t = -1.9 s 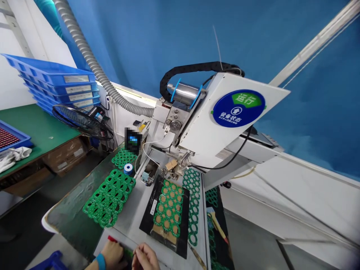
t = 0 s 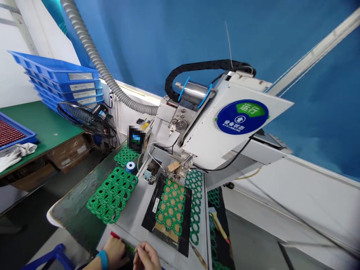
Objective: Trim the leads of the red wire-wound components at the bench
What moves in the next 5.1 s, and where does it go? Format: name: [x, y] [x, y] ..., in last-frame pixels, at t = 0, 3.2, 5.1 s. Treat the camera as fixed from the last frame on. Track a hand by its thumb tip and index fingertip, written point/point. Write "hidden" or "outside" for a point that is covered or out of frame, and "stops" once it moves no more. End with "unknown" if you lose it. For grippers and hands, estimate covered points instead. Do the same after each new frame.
right hand: [140, 245]/[135, 252] [132, 260]/[128, 269] outside

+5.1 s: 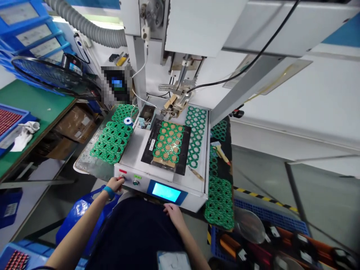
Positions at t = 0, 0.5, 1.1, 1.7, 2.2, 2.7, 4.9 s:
left hand: [125, 177]/[125, 183] [127, 185]/[129, 194] [133, 194]/[131, 198] [131, 194]/[130, 196] [131, 196]/[130, 197] [132, 198]/[130, 200] unknown
right hand: [164, 202]/[163, 208] [163, 197]/[163, 205] [162, 197]/[159, 209] stops

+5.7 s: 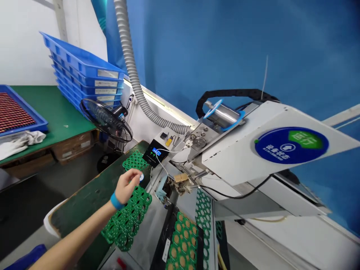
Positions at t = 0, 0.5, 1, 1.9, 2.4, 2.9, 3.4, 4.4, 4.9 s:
left hand: [140, 174]/[142, 175] [182, 145]/[189, 131] [183, 141]/[196, 126] [183, 139]/[196, 126] [183, 139]/[196, 126] [184, 139]/[196, 126] [184, 139]/[196, 126] [184, 139]/[196, 127] [179, 143]/[190, 129]

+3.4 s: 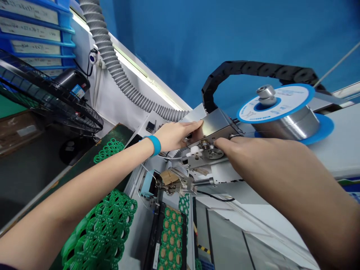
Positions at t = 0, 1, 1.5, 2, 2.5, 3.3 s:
left hand: [183, 140]/[202, 121] [182, 140]/[202, 122] [175, 147]/[193, 125] [123, 259]/[128, 254] outside outside

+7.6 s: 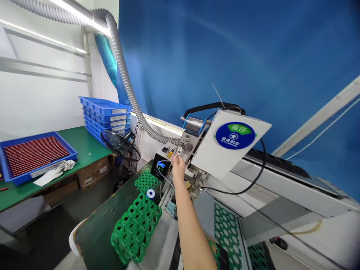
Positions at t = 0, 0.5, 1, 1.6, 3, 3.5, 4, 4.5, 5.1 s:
thin white solder feed tube: [157, 164] [158, 163] [159, 162] [160, 167] [158, 167] [157, 168] [157, 170] [156, 174] [157, 178]

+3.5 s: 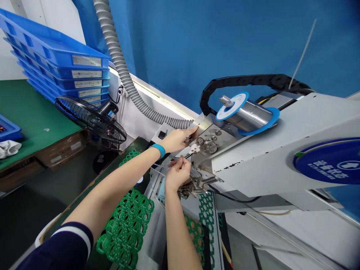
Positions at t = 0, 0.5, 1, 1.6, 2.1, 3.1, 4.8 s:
thin white solder feed tube: [154, 167] [153, 169] [152, 172] [152, 174] [148, 174] [153, 179] [148, 170]
left hand: [183, 141]/[197, 127] [184, 141]/[198, 126] [184, 142]/[197, 126] [184, 143]/[198, 126] [185, 144]/[198, 125] [183, 163]/[183, 168] [176, 163]/[178, 167]
right hand: [182, 158]/[179, 159] [179, 160]/[177, 160] [173, 166]/[171, 168] [166, 172]/[163, 172] [159, 178]/[156, 181] [161, 183]/[155, 183] unknown

